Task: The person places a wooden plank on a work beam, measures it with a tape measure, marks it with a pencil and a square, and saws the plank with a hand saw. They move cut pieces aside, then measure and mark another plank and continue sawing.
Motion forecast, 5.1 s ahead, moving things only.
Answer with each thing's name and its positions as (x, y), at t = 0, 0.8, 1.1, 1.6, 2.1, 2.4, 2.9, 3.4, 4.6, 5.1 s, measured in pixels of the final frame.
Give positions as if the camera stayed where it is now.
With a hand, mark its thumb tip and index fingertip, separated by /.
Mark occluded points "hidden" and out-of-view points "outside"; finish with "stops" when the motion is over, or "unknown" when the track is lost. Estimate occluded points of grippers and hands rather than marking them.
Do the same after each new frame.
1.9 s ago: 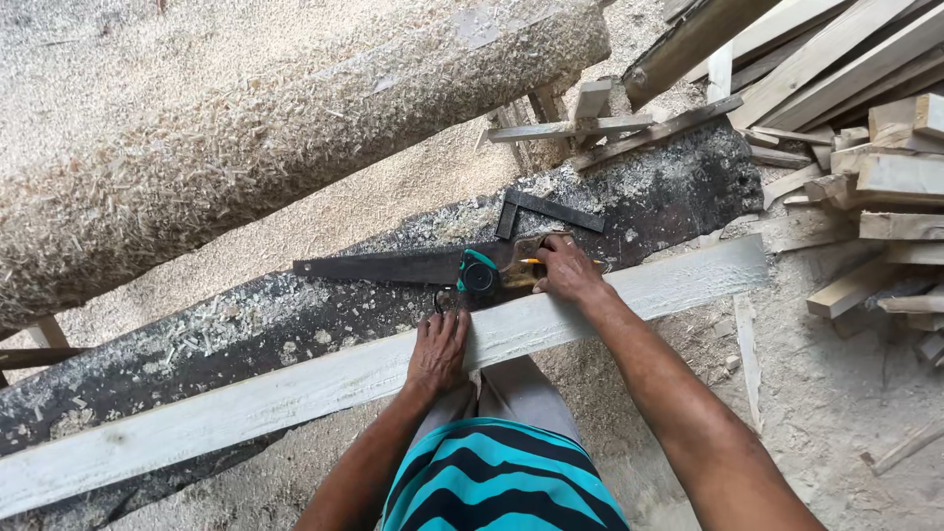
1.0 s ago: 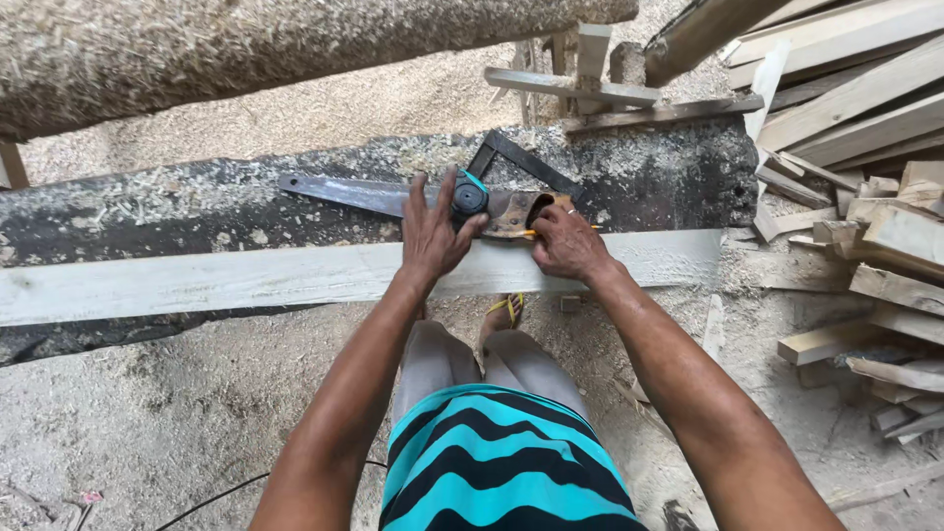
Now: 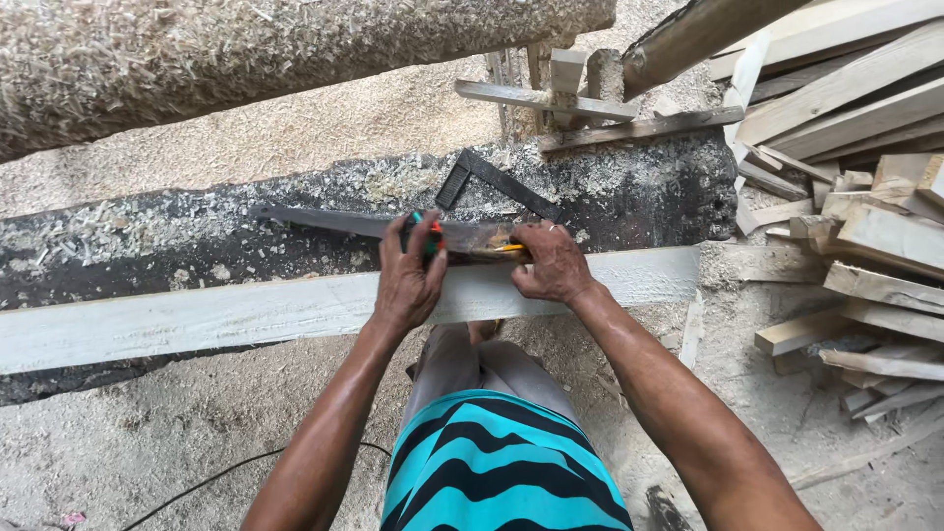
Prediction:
hand saw with wooden handle: (454, 237) (505, 66) (498, 65) outside outside outside outside outside (531, 57) (487, 27)
teal and black tape measure: (422, 235) (421, 152) (428, 159) (380, 20) outside outside stops
orange pencil: (512, 248) (517, 197) (516, 185) (445, 36) (451, 33) (486, 145) (464, 51) outside outside outside
metal try square: (487, 173) (487, 173) (487, 173) (487, 173) (487, 173) (487, 173) (477, 176) (454, 157) outside (243, 3)
left hand: (441, 253)/(439, 219) (436, 148)/(423, 132) (435, 158)/(426, 138) (409, 32)/outside outside (472, 159)/(452, 152) (471, 205)/(462, 197) (443, 188)/(439, 165) (341, 7)/(312, 3) (257, 22)/(221, 46)
right hand: (520, 267)/(518, 248) (517, 190)/(526, 157) (521, 207)/(527, 163) (437, 52)/(448, 43) (456, 45)/(459, 43) (489, 161)/(493, 147) (466, 65)/(471, 50) outside (528, 219)/(537, 212) (494, 183)/(505, 174)

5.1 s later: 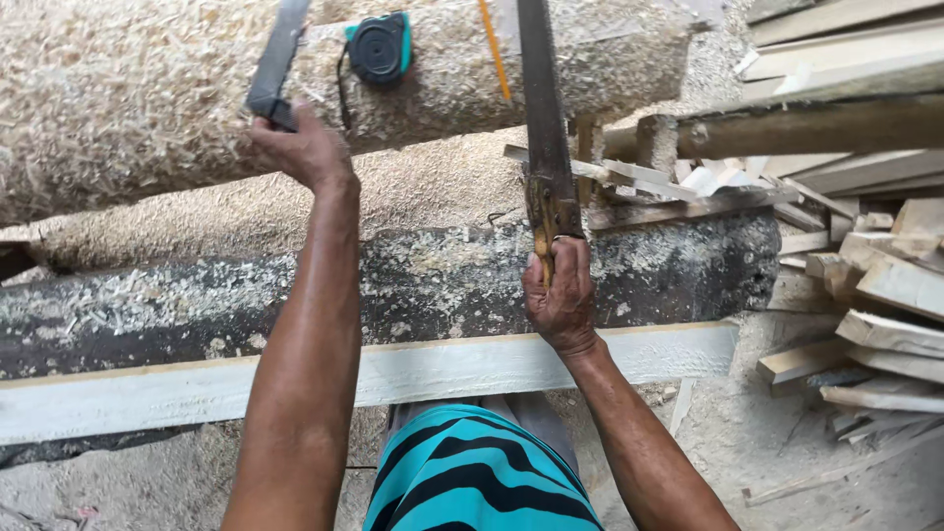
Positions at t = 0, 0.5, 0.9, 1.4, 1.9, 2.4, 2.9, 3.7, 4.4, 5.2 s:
hand saw with wooden handle: (544, 115) (556, 119) (684, 213) (806, 413) (869, 370) (934, 276) (873, 253) (881, 257) (829, 305) (852, 224)
long pale wooden plank: (376, 373) (376, 373) (376, 373) (504, 352) (532, 327) (615, 288) (618, 288) (630, 290) (621, 290) (611, 293)
left hand: (287, 81)/(245, 101) (313, 118)/(264, 121) (575, 321)/(563, 281) (630, 387)/(635, 316) (657, 320)/(680, 271) (733, 280)/(763, 221) (775, 233)/(735, 233) (782, 240)/(742, 246) (773, 240)/(741, 245) (765, 241)/(736, 245)
right hand: (534, 259)/(546, 250) (550, 254)/(560, 243) (643, 342)/(656, 326) outside (808, 471)/(804, 462) (855, 368)/(857, 367) (834, 350)/(830, 351) (875, 361)/(862, 329) (866, 422)/(853, 385) (814, 303)/(812, 278)

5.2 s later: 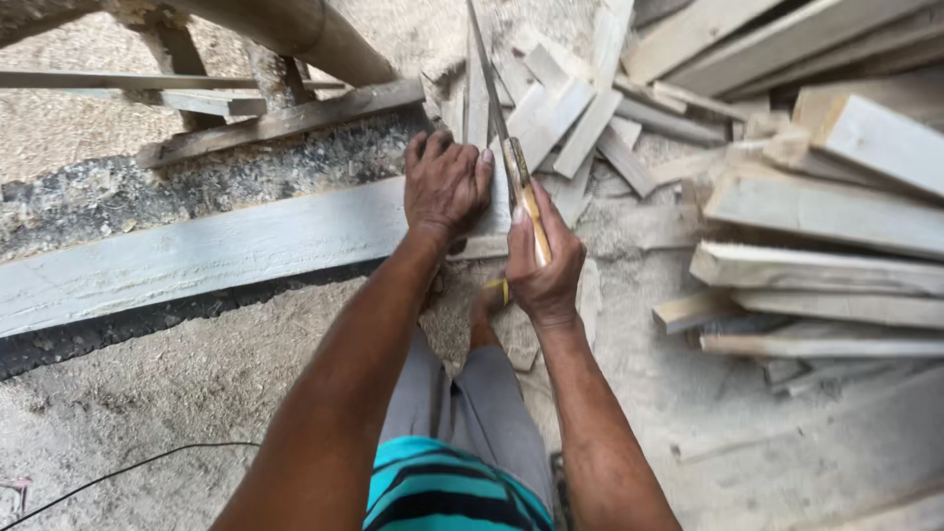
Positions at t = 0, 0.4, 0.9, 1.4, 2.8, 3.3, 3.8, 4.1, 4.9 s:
hand saw with wooden handle: (497, 111) (496, 126) (504, 179) (491, 131) (492, 169) (482, 143) (481, 140) (516, 294) (477, 127)
long pale wooden plank: (251, 245) (245, 242) (258, 242) (234, 251) (218, 251) (212, 250) (211, 248) (223, 252) (220, 255)
left hand: (487, 154)/(473, 165) (484, 152)/(471, 161) (482, 152)/(468, 162) (479, 153)/(465, 157) (474, 157)/(459, 169) (471, 159)/(458, 167) stops
right hand: (525, 233)/(534, 199) (524, 239)/(530, 205) (525, 279)/(534, 245) (518, 260)/(531, 222) (521, 286)/(529, 257) (507, 255)/(512, 227) (500, 239)/(502, 216) (548, 436)/(563, 388) (495, 231)/(501, 204)

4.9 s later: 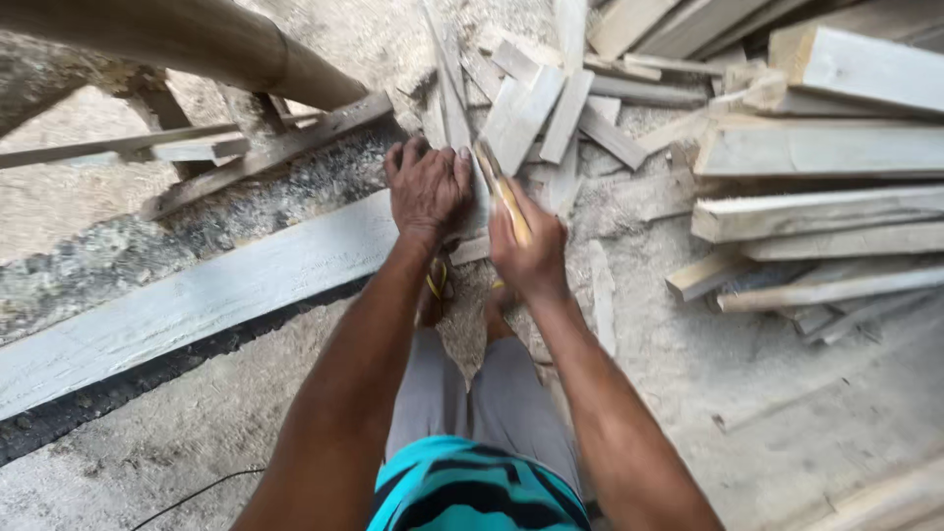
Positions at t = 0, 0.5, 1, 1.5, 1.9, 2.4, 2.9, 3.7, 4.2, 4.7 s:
hand saw with wooden handle: (466, 115) (472, 138) (479, 161) (484, 181) (466, 132) (477, 155) (481, 165) (469, 145) (476, 158) (487, 191)
right hand: (501, 213)/(502, 187) (504, 234)/(507, 242) (514, 265)/(522, 233) (523, 287)/(525, 258) (490, 213)/(492, 213) (501, 236)/(507, 205) (509, 264)/(515, 241) (503, 242)/(499, 235) (510, 261)/(519, 228) (516, 275)/(525, 247)

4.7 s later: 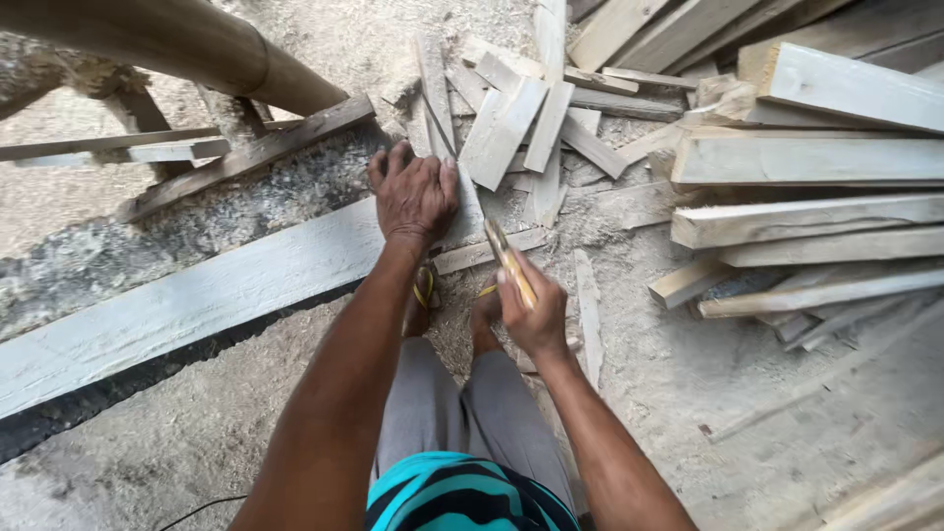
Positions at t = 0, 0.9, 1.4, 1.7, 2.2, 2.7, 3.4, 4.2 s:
hand saw with wooden handle: (478, 199) (304, 313) outside outside outside outside stops
teal and black tape measure: hidden hidden hidden outside outside outside outside (175, 338)
orange pencil: hidden hidden outside outside outside outside outside (200, 288)
long pale wooden plank: (236, 286) (121, 313) (232, 281) stops
left hand: (449, 161)/(439, 176) (259, 254)/(286, 239) (103, 399)/(120, 379) outside outside outside outside (221, 319)/(229, 287)
right hand: (506, 282)/(514, 255) (471, 437)/(456, 399) (175, 476)/(83, 456) outside outside outside/(6, 107) outside (252, 287)/(255, 297)

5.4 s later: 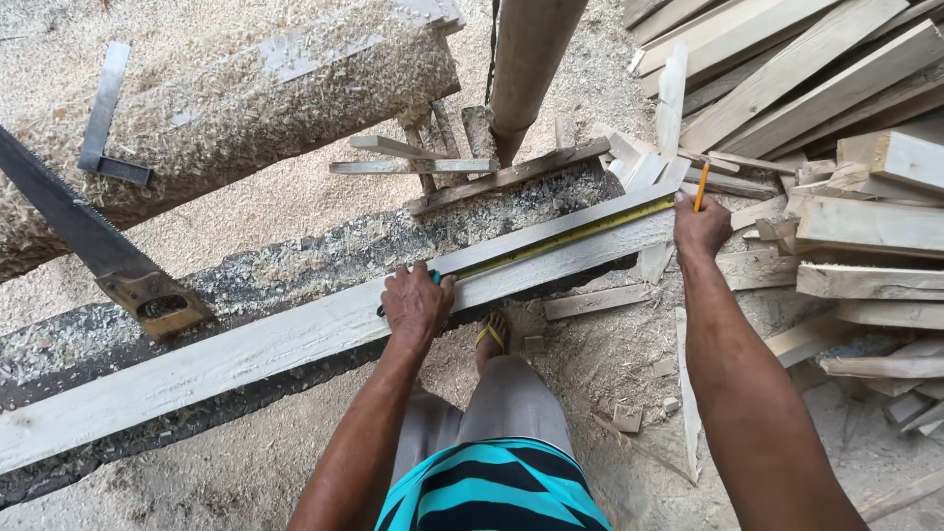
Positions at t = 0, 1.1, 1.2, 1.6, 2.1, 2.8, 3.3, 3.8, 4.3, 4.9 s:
teal and black tape measure: (429, 280) hidden hidden hidden hidden hidden hidden (180, 274) outside outside
orange pencil: (701, 186) (350, 336) (339, 343) (312, 349) (309, 352) (337, 348) (254, 266) (156, 169) (170, 213) (251, 347)
metal try square: (100, 130) (100, 130) (100, 130) (100, 130) (100, 130) (100, 130) (100, 130) (100, 130) (147, 164) (241, 298)
left hand: (451, 279)/(422, 280) (305, 320)/(294, 323) (299, 320)/(294, 320) (287, 326)/(275, 325) (289, 323)/(278, 323) (306, 322)/(284, 319) (312, 299)/(297, 309) (197, 266)/(193, 277) (26, 148)/outside (68, 194)/outside
right hand: (680, 186)/(685, 196) (345, 319)/(352, 315) (334, 327)/(340, 320) (313, 331)/(318, 326) (313, 334)/(317, 330) (336, 333)/(340, 331) (365, 309)/(357, 310) (178, 170)/(189, 160) (194, 222)/(211, 215) (261, 346)/(286, 341)

